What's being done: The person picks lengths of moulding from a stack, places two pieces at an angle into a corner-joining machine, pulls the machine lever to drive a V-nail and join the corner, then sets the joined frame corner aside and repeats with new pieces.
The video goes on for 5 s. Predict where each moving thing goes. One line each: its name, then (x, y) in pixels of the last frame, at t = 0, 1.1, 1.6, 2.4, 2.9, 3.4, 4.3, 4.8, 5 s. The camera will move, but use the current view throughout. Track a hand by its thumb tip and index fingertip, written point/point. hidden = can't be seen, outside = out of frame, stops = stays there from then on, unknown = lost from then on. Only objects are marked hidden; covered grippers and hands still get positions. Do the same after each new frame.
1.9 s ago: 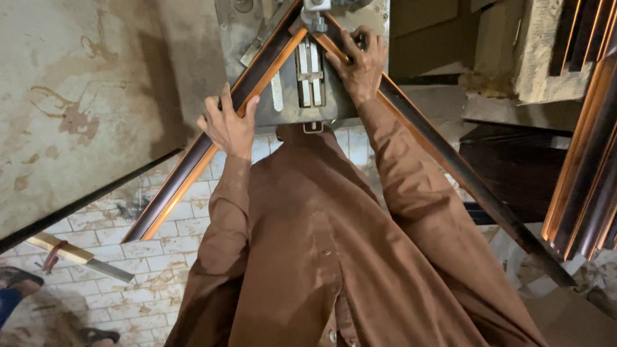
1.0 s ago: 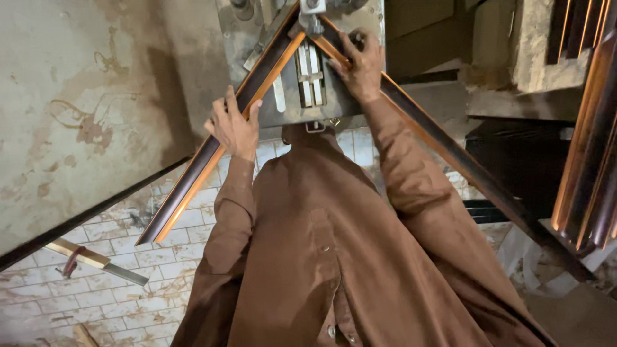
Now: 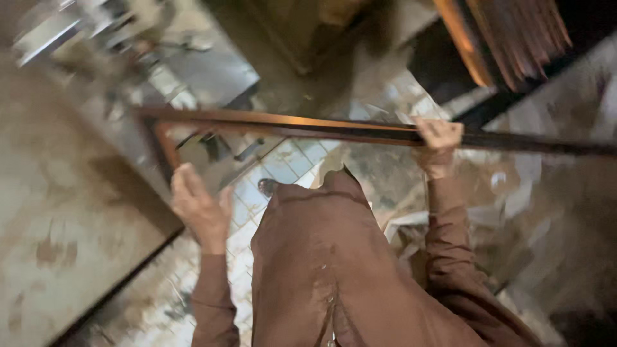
joined L-shaped moulding corner: (308, 126) (584, 123) outside (600, 53) (601, 40) hidden hidden hidden hidden
left hand: (231, 189)/(189, 164) (422, 141)/(436, 114) (393, 111)/(390, 95) (400, 144)/(389, 124) (405, 142)/(392, 122) (411, 134)/(396, 115) outside outside outside
right hand: (414, 133)/(411, 119) outside outside (608, 44)/outside (612, 24)/outside (604, 26)/outside (457, 61)/(480, 13) (455, 63)/(477, 14) (454, 59)/(477, 20)

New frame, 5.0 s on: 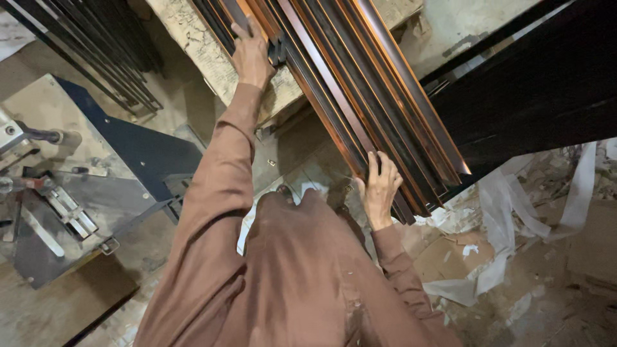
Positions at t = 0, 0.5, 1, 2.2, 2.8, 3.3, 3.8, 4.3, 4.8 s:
short brown and orange moulding: (236, 13) (197, 36) (184, 37) (188, 54) (80, 165) (73, 250) (96, 308) (43, 291) (45, 286)
long brown and orange moulding: hidden hidden (342, 80) (345, 106) (369, 108) (369, 169) (215, 213) (234, 197) (238, 189)
left hand: (265, 64)/outside (222, 80)/(180, 46) (201, 56)/(216, 60) (232, 110)/(228, 105) (214, 229)/(180, 222) (163, 312)/(129, 321) outside (59, 323)/(22, 314) (57, 309)/(22, 298)
right hand: (358, 181)/(372, 153) (355, 169)/(367, 150) (364, 143)/(373, 132) (386, 191)/(391, 173) (345, 228)/(363, 209) (318, 210)/(335, 198) (222, 227)/(204, 198) (196, 196)/(178, 170) (171, 182)/(152, 153)

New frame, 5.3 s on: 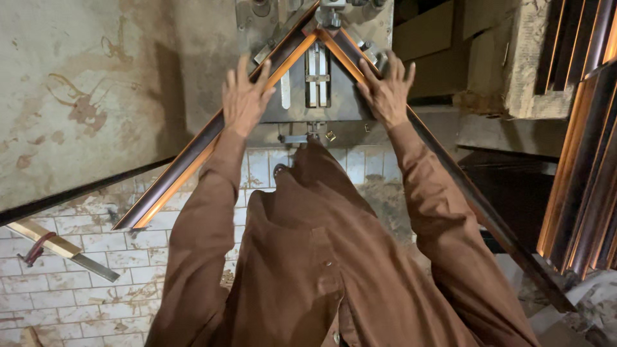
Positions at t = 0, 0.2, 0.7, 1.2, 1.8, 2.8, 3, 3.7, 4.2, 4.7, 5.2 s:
short brown and orange moulding: (216, 127) (217, 129) (218, 136) (222, 145) (223, 144) (224, 143) (223, 144) (219, 127) (223, 126) stops
long brown and orange moulding: (445, 164) (442, 165) (441, 163) (435, 170) (438, 169) (438, 172) (436, 173) (443, 163) stops
left hand: (279, 88)/(273, 52) (299, 65)/(283, 24) (304, 61)/(285, 28) (303, 77)/(286, 48) (301, 79)/(285, 52) (301, 82)/(284, 54) (300, 81)/(283, 54) (303, 58)/(285, 25) (264, 92)/(230, 80) (270, 92)/(234, 73) (271, 92)/(235, 74)
right hand: (353, 77)/(356, 48) (339, 62)/(346, 33) (332, 62)/(345, 31) (334, 77)/(345, 47) (335, 79)/(346, 51) (335, 81)/(346, 53) (336, 83)/(346, 55) (333, 56)/(343, 24) stops

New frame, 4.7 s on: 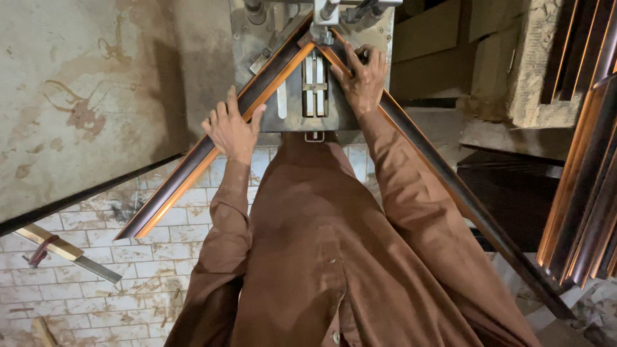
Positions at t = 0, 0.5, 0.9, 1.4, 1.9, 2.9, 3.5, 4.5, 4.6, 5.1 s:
short brown and orange moulding: (220, 135) (219, 132) (222, 133) (217, 134) (216, 147) (448, 272) hidden hidden hidden hidden
long brown and orange moulding: (442, 171) (444, 173) (443, 174) (453, 184) (449, 186) outside outside (604, 283) (612, 284) (603, 274)
left hand: (267, 100)/(231, 80) (268, 99)/(232, 81) (268, 101)/(233, 82) (266, 106)/(227, 81) (212, 172)/(198, 136) (397, 259)/(412, 257) (428, 233)/(448, 219) (423, 231)/(427, 211) (423, 232)/(426, 212) (429, 236)/(430, 216)
right hand: (330, 64)/(344, 34) (331, 64)/(344, 34) (330, 63)/(343, 36) (334, 79)/(349, 43) (457, 196)/(463, 178) outside outside outside outside (612, 270)/outside

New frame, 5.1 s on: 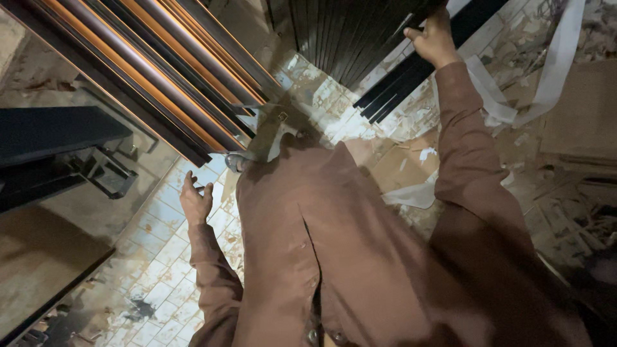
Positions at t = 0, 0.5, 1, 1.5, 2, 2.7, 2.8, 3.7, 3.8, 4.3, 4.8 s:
long brown and orange moulding: hidden hidden hidden hidden outside outside outside (172, 25) (180, 41) (153, 56) (25, 88)
left hand: (211, 183)/(189, 168) (218, 177)/(194, 162) (187, 176)/(159, 166) outside (3, 23)/outside outside outside outside (10, 132)/outside (32, 221)/(7, 224) (41, 300)/(17, 313)
right hand: (399, 25)/outside (393, 17)/outside (419, 6)/outside (247, 55)/(249, 13) (231, 64)/(227, 33) (248, 60)/(249, 26) (246, 64)/(247, 24) (269, 164)/(269, 141) (269, 174)/(269, 152) (193, 158)/(197, 132) (81, 151)/(73, 116)

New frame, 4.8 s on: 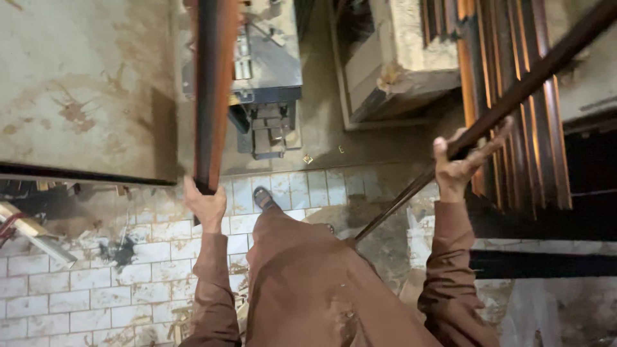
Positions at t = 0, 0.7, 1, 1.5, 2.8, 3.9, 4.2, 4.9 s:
short brown and orange moulding: (215, 87) (181, 147) (175, 128) (177, 111) hidden (172, 122) stops
long brown and orange moulding: (506, 104) (337, 133) (357, 141) (370, 123) (338, 106) (345, 121) stops
left hand: (220, 184)/(200, 177) (159, 181)/(153, 150) (165, 159)/(148, 132) (173, 133)/(157, 109) unknown
right hand: (440, 142)/(498, 132) (330, 143)/(334, 111) (332, 135)/(334, 109) (326, 107)/(324, 81) (253, 54)/(256, 27) (260, 69)/(265, 45) stops

